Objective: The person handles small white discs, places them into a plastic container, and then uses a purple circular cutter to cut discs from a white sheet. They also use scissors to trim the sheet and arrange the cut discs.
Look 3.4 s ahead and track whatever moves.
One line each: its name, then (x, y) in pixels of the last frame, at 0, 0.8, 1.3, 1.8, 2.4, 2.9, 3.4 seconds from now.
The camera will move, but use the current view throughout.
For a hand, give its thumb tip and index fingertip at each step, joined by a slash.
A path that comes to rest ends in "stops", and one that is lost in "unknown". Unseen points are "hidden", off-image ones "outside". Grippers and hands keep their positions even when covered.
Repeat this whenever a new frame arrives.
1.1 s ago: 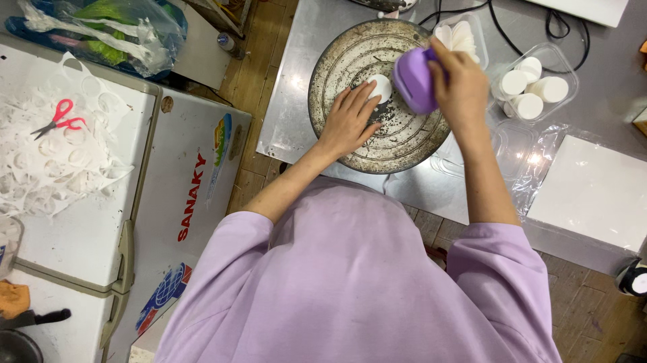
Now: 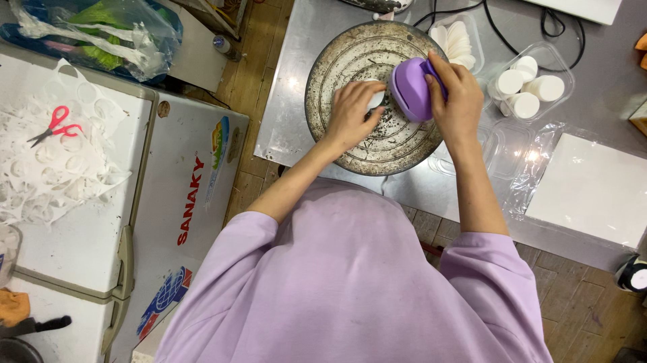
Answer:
purple circle punch: (416, 89) (447, 90) (427, 116) (453, 115) (459, 121) (450, 127) (463, 132)
left hand: (383, 110)/(381, 85) (389, 109)/(389, 82) (376, 81)/(380, 65) (367, 122)/(370, 113) (381, 146)/(387, 123) (427, 140)/(429, 99) (426, 124)/(423, 115)
right hand: (428, 76)/(431, 54) (478, 69)/(471, 54) (442, 107)/(447, 85) (475, 104)/(482, 84) (484, 105)/(474, 95) (474, 110)/(472, 92) (490, 111)/(482, 92)

